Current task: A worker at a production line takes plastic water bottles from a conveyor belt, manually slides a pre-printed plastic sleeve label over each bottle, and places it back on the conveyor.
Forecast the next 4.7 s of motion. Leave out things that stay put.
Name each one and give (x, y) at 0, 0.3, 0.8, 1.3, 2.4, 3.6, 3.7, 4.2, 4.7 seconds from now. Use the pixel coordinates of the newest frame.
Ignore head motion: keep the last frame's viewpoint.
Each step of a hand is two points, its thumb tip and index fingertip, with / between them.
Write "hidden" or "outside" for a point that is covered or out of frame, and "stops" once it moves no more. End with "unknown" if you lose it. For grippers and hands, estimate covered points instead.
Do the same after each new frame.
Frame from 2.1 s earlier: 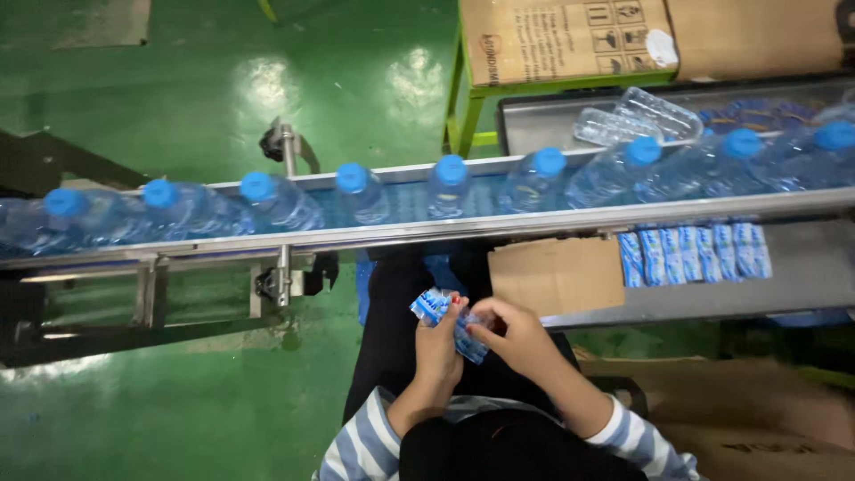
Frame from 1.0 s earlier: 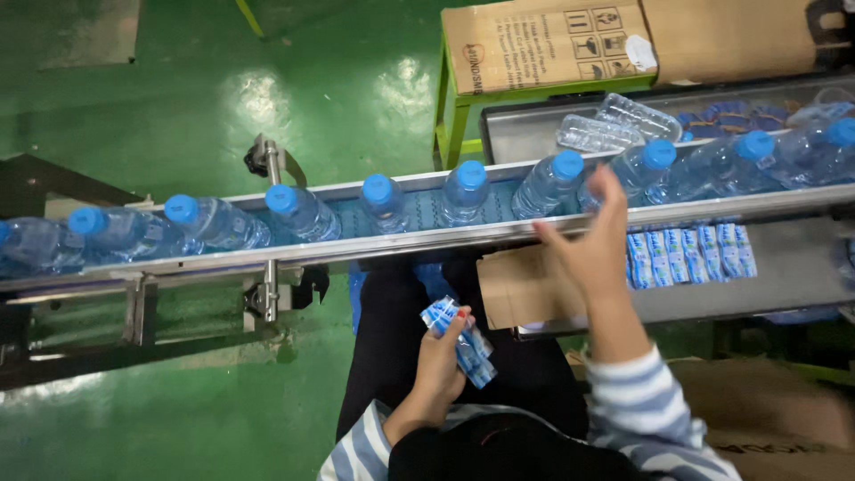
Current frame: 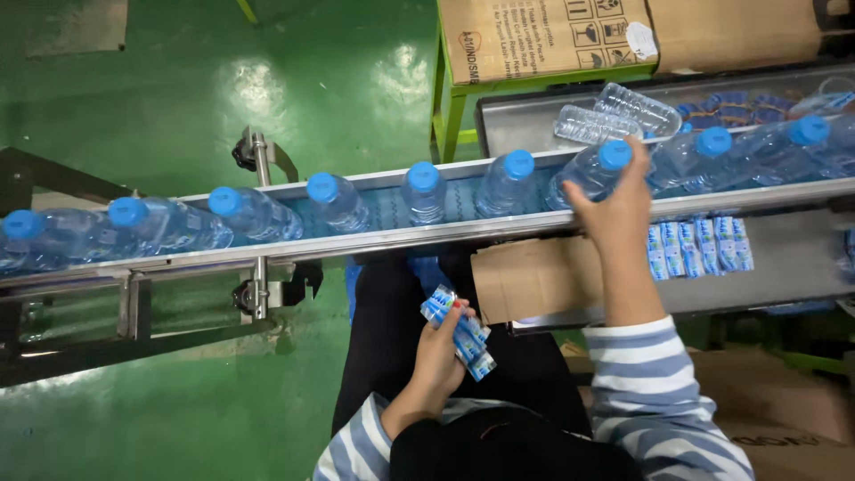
blue plastic sleeve label: hidden (473, 326) (669, 222) hidden hidden hidden hidden hidden hidden
blue plastic sleeve label: hidden hidden hidden hidden hidden (501, 325) (538, 301) (607, 163) (538, 177)
left hand: (460, 303)/(467, 302) (461, 302)/(460, 301) (470, 305)/(480, 304) (459, 308)/(471, 303) (476, 318)/(472, 319) (472, 315)/(472, 318) (461, 308)/(466, 312) (467, 312)/(479, 312) (454, 316)/(470, 317)
right hand: (566, 189)/(630, 137) (501, 317)/(517, 298) (666, 218)/(663, 241) (592, 179)/(663, 124) (583, 275)/(577, 272) (519, 323)/(514, 318) (554, 302)/(550, 291) (596, 171)/(624, 157) (514, 185)/(589, 117)

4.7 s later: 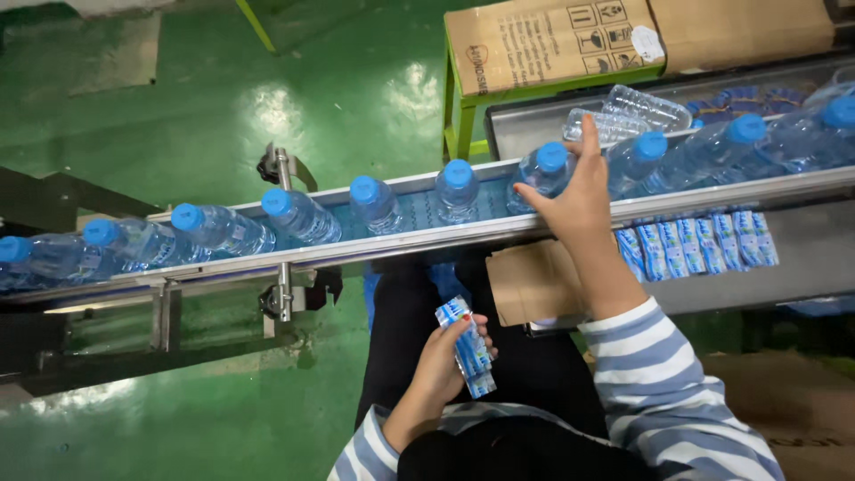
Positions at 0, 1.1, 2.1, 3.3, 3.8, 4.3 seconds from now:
stack of blue sleeve labels: (466, 347) (467, 341) (467, 338) (446, 346) (427, 349) (409, 358)
blue plastic sleeve label: hidden hidden (550, 279) (484, 144) (428, 186) (362, 174)
left hand: (469, 319)/(484, 320) (465, 313)/(478, 310) (462, 307)/(470, 310) (449, 318)/(451, 321) (426, 318)/(429, 323) (408, 330)/(403, 335)
right hand: (521, 188)/(590, 118) (622, 158)/(621, 175) (583, 281)/(573, 281) (500, 136)/(501, 140) (430, 199)/(454, 199) (370, 172)/(406, 182)

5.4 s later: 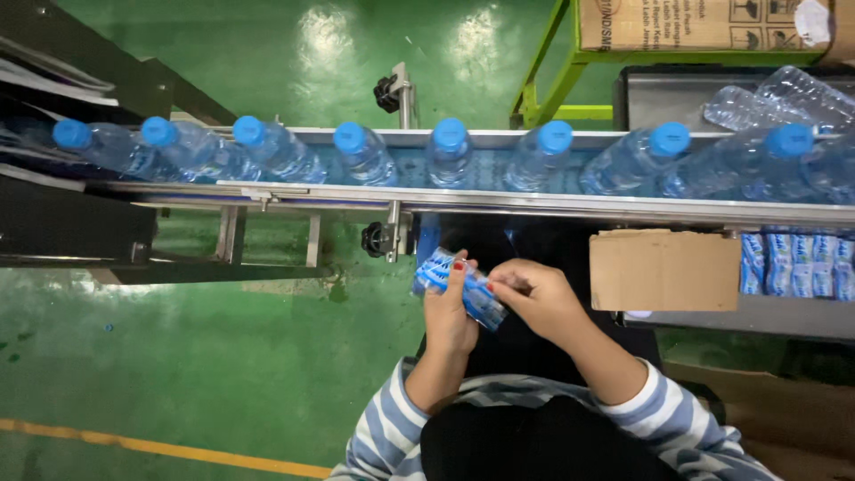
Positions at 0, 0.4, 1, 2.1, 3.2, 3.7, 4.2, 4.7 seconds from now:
stack of blue sleeve labels: (457, 286) (269, 195) (256, 237) (217, 201) (667, 277) (677, 252) (552, 262) (322, 312)
clear bottle with blue cap: hidden hidden hidden hidden (779, 281) (801, 272) (774, 279) (774, 279)
clear bottle with blue cap: hidden hidden hidden hidden (650, 269) (653, 246) (674, 261) (674, 261)
blue plastic sleeve label: (481, 294) (504, 119) (394, 66) (382, 391) (785, 261) (782, 290) (524, 188) (294, 98)
left hand: (461, 261)/(462, 254) (331, 178)/(259, 173) (265, 205)/(253, 210) (272, 180)/(217, 180) (703, 289)/(701, 249) (702, 264)/(693, 228) (576, 260)/(574, 240) (303, 300)/(312, 281)
right hand: (488, 289)/(488, 281) (522, 136)/(528, 151) (434, 78)/(419, 67) (418, 384)/(405, 381) (787, 275)/(779, 259) (790, 306)/(792, 269) (583, 387)/(590, 398) (321, 89)/(311, 68)

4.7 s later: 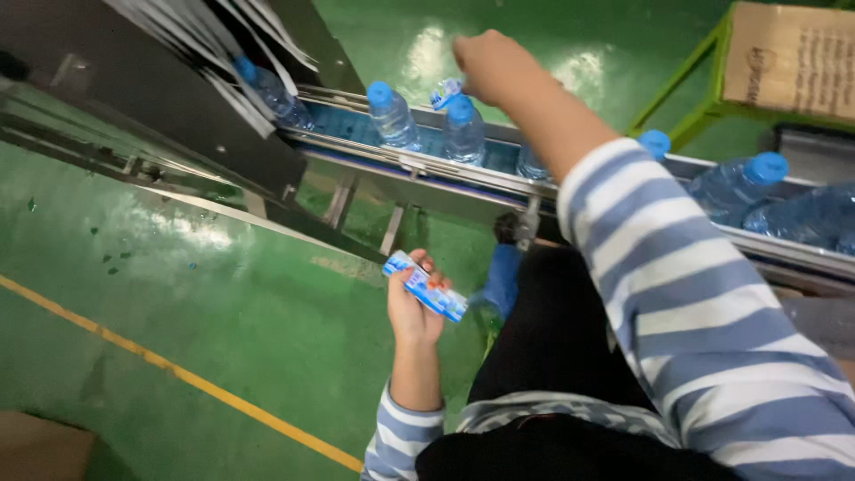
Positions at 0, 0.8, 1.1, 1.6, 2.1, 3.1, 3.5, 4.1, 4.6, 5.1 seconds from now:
stack of blue sleeve labels: (426, 286) (424, 291) (410, 292) (393, 291) (439, 268) (526, 287) (596, 299) (578, 289) (553, 289) (603, 294)
blue plastic sleeve label: (446, 92) (354, 89) (329, 108) hidden hidden hidden hidden hidden hidden hidden
blue plastic sleeve label: hidden hidden hidden hidden hidden hidden (723, 238) (623, 182) hidden hidden
left hand: (413, 271)/(422, 256) (414, 277)/(419, 263) (401, 278)/(406, 264) (387, 278)/(390, 266) (447, 241)/(443, 241) (531, 257)/(537, 253) (596, 264)/(615, 263) (581, 256)/(588, 254) (548, 258)/(552, 254) (589, 253)/(611, 253)
right hand: (472, 88)/(469, 69) (350, 103)/(361, 103) (327, 118)/(327, 82) (293, 129)/(297, 52) (465, 255)/(465, 242) (574, 240)/(610, 201) (754, 240)/(736, 255) (596, 198)/(653, 133) (549, 204)/(585, 135) (711, 266)/(710, 261)

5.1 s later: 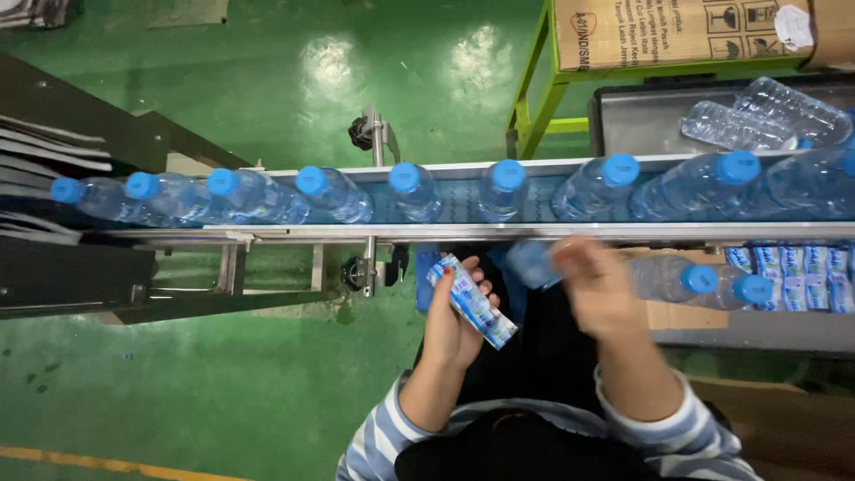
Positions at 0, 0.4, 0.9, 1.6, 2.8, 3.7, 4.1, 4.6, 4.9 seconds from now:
stack of blue sleeve labels: (473, 302) (453, 304) (472, 300) (547, 316) (645, 271) (613, 316) (553, 314) (514, 310) (510, 308)
clear bottle with blue cap: (731, 287) (731, 287) (731, 287) (731, 287) (681, 281) outside stops
blue plastic sleeve label: (532, 263) (452, 192) hidden hidden hidden hidden hidden hidden hidden
blue plastic sleeve label: hidden hidden (494, 309) outside hidden hidden hidden hidden hidden
blue plastic sleeve label: hidden hidden hidden hidden hidden hidden (584, 320) (701, 180) (597, 184)
left hand: (449, 267)/(475, 258) (441, 273)/(457, 262) (474, 265)/(471, 265) (553, 282)/(569, 280) (668, 281)/(655, 253) (610, 285)/(635, 288) (582, 291)/(569, 285) (506, 275)/(531, 285) (519, 272)/(529, 272)
right hand: (558, 254)/(554, 249) (438, 205)/(461, 183) (499, 300)/(499, 294) outside (663, 292)/(719, 259) outside (588, 319)/(590, 307) (691, 191)/(689, 202) (568, 202)/(636, 153)

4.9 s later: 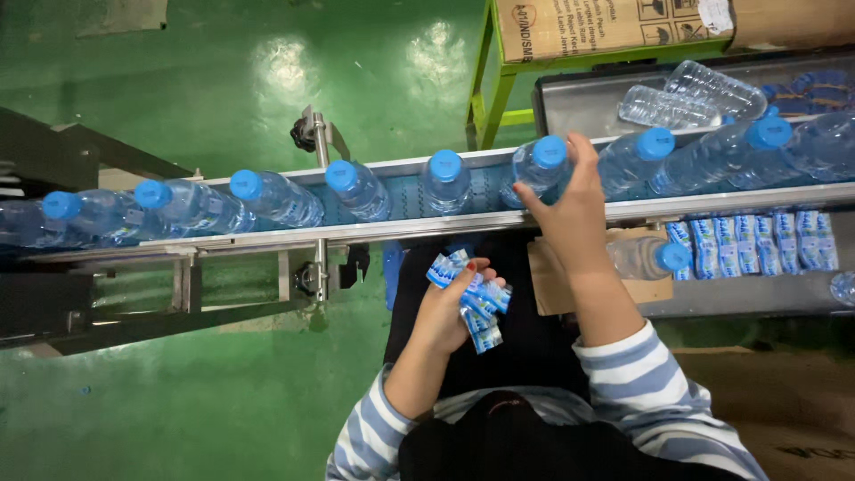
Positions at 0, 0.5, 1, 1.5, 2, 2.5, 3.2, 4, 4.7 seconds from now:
stack of blue sleeve labels: (469, 298) (447, 289) (476, 299) (478, 299) (445, 293) (402, 307) (424, 300) (401, 302) (437, 294)
blue plastic sleeve label: hidden hidden (643, 152) (522, 218) hidden hidden hidden hidden hidden
blue plastic sleeve label: hidden hidden hidden hidden (472, 287) (398, 187) hidden hidden hidden
left hand: (474, 262)/(486, 261) (464, 257)/(459, 262) (463, 264)/(475, 268) (479, 263)/(485, 264) (460, 259)/(458, 263) (387, 273)/(405, 267) (407, 265)/(421, 260) (388, 264)/(396, 258) (430, 265)/(443, 257)
right hand: (514, 189)/(572, 137) (471, 287)/(485, 249) (659, 169)/(644, 179) (537, 219)/(555, 235) (479, 283)/(474, 265) (378, 194)/(403, 165) (524, 222)/(521, 233) (393, 260)/(421, 218) (453, 185)/(494, 146)

